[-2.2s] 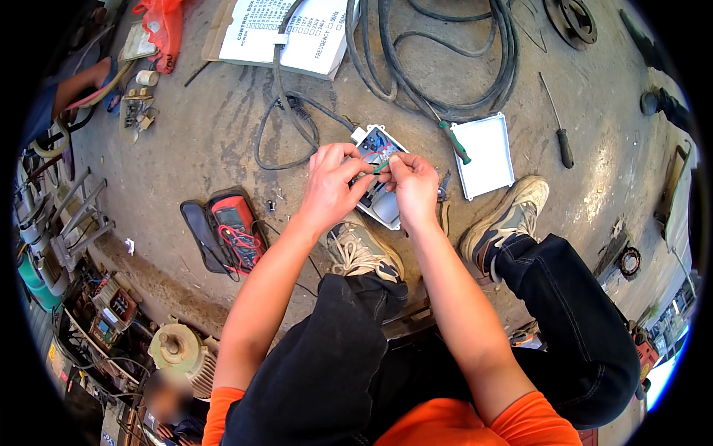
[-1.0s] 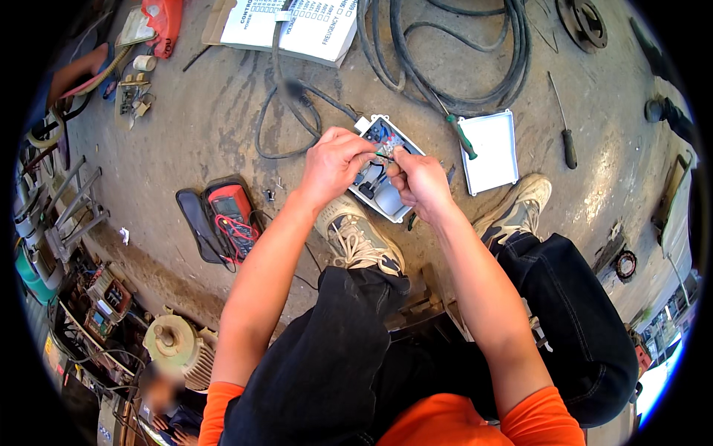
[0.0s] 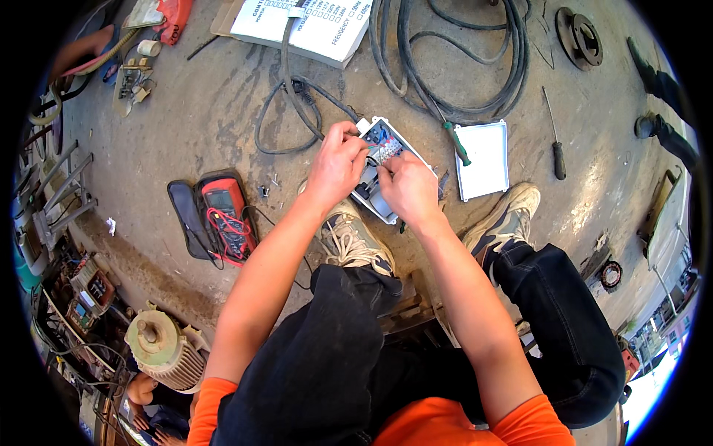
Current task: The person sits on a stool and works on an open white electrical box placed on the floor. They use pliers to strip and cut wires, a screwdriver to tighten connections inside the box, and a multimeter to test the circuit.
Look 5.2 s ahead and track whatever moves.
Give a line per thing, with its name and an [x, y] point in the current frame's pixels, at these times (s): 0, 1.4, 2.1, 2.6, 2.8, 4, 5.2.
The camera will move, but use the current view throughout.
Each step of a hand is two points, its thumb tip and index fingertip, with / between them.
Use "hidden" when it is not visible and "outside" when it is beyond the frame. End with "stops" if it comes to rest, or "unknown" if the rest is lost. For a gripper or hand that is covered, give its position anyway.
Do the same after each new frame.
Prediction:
green-handled screwdriver: [451, 134] [456, 138] [420, 169] [408, 174] [401, 172] [397, 161] [399, 162]
right hand: [382, 169]/[390, 172] [465, 163]/[475, 156] [445, 178]/[453, 168] [428, 186]/[431, 171] [409, 180]/[418, 168] [415, 171]/[409, 148] [408, 162]/[415, 155]

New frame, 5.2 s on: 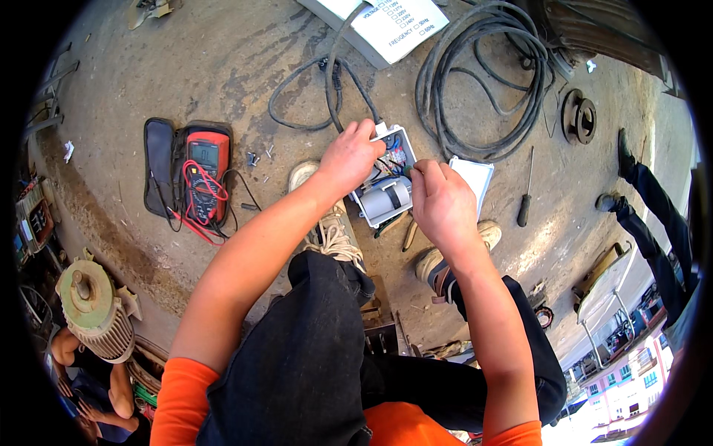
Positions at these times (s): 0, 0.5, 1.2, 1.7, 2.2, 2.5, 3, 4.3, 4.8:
right hand: [413, 175]/[421, 171] [412, 175]/[419, 173] [411, 173]/[419, 172] [411, 174]/[418, 171] [413, 175]/[417, 166] [409, 179]/[414, 164] [412, 176]/[416, 169] [418, 175]/[433, 181] [418, 180]/[427, 172]

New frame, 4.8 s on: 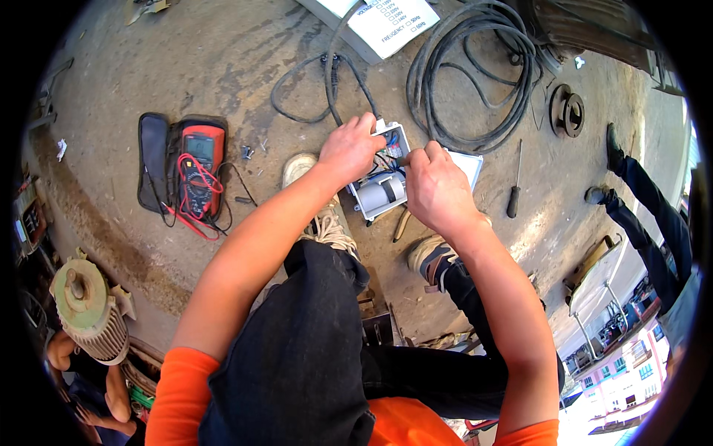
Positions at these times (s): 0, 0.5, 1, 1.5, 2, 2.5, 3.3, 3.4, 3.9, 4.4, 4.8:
green-handled screwdriver: [404, 162] [403, 161] [405, 162] [406, 156] [414, 172] [415, 173] [398, 164] [395, 162] [400, 166] [390, 177] [384, 185]
left hand: [372, 148]/[376, 149] [369, 150]/[376, 149] [372, 147]/[374, 148] [374, 149]/[378, 145] [367, 164]/[368, 154] [364, 171]/[371, 163] [369, 153]/[367, 147] [368, 152]/[365, 147] [367, 154]/[368, 147] [367, 156]/[368, 147] [357, 157]/[357, 153]
right hand: [409, 170]/[418, 163] [407, 171]/[412, 168] [413, 180]/[411, 174] [412, 164]/[416, 153] [409, 177]/[409, 164] [391, 179]/[384, 168] [384, 156]/[389, 150] [383, 156]/[387, 150] [382, 156]/[385, 156] [375, 171]/[379, 163] [373, 185]/[372, 173]

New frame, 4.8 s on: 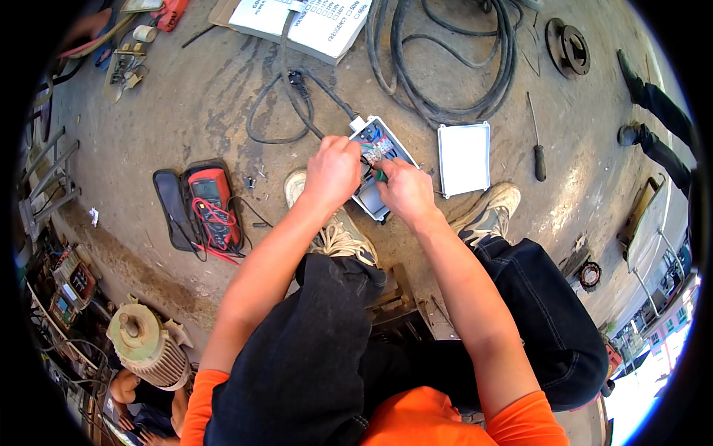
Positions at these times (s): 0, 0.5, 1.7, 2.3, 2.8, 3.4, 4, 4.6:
green-handled screwdriver: [392, 178] [423, 157] [388, 157] [389, 149] [390, 152] [392, 149] [386, 151] [385, 150]
right hand: [381, 181]/[378, 170] [429, 148]/[435, 146] [391, 170]/[397, 159] [391, 163]/[392, 139] [399, 159]/[396, 143] [386, 153]/[409, 149] [384, 154]/[401, 154] [397, 155]/[391, 140]

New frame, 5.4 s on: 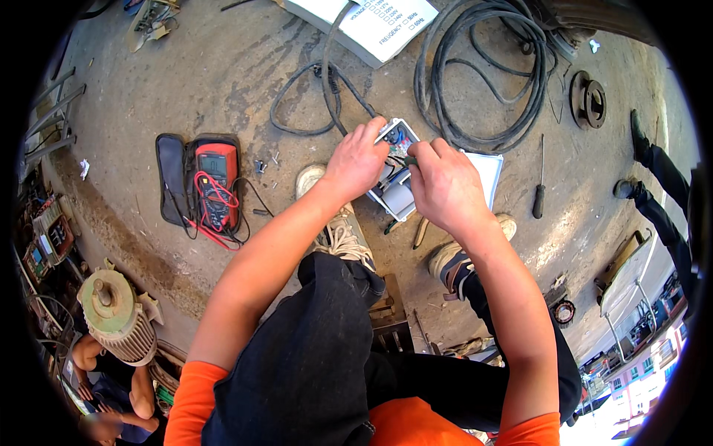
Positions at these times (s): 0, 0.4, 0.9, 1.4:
right hand: [418, 169]/[418, 156] [421, 170]/[424, 161] [419, 173]/[418, 161] [416, 166]/[429, 166]

